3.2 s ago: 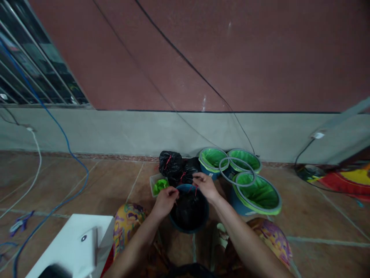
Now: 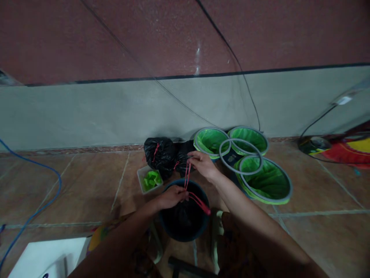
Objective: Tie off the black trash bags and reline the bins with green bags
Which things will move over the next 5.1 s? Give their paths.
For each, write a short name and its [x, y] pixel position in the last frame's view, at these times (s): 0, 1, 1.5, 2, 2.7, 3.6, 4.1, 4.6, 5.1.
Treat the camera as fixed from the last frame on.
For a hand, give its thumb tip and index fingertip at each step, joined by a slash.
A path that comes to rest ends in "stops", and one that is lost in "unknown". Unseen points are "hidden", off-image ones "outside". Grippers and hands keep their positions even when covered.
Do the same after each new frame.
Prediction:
left hand: [190, 194]/[188, 203] [183, 191]/[188, 193] [181, 185]/[186, 184] [182, 185]/[185, 187] [182, 183]/[181, 188] [182, 186]/[182, 190] [179, 181]/[180, 187] [187, 198]/[187, 199] [185, 187]/[184, 193]
right hand: [191, 161]/[187, 156] [194, 190]/[188, 191] [181, 187]/[180, 188] [187, 184]/[187, 188] [182, 180]/[185, 184] [194, 189]/[195, 192] [193, 188]/[194, 191] [184, 188]/[184, 191] [185, 178]/[184, 178]

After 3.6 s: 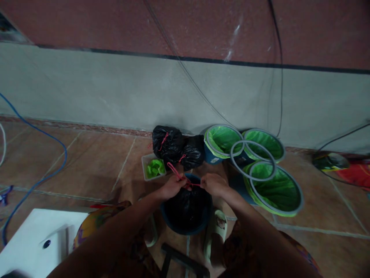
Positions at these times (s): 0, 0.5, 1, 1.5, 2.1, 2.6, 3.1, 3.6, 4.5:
left hand: [190, 181]/[189, 184] [189, 175]/[188, 181] [194, 193]/[194, 195] [192, 182]/[190, 187] [190, 184]/[189, 185] [192, 189]/[194, 190] [191, 181]/[192, 180] [190, 180]/[188, 183] [187, 177]/[186, 178]
right hand: [201, 186]/[201, 188] [200, 184]/[201, 188] [192, 183]/[192, 186] [194, 172]/[192, 173] [192, 189]/[191, 194] [197, 183]/[189, 185] [190, 181]/[188, 182] unknown

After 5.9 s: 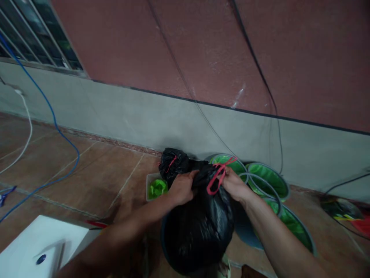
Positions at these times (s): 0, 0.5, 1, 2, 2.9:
black trash bag with red drawstring: [201, 218] [198, 164] [197, 160] stops
green bin liner bag: [157, 188] [157, 188] [157, 188] [160, 183] [202, 222]
left hand: [200, 192]/[203, 173] [195, 170]/[195, 154] [162, 179]/[163, 172] [160, 187]/[163, 187] [183, 186]/[181, 197]

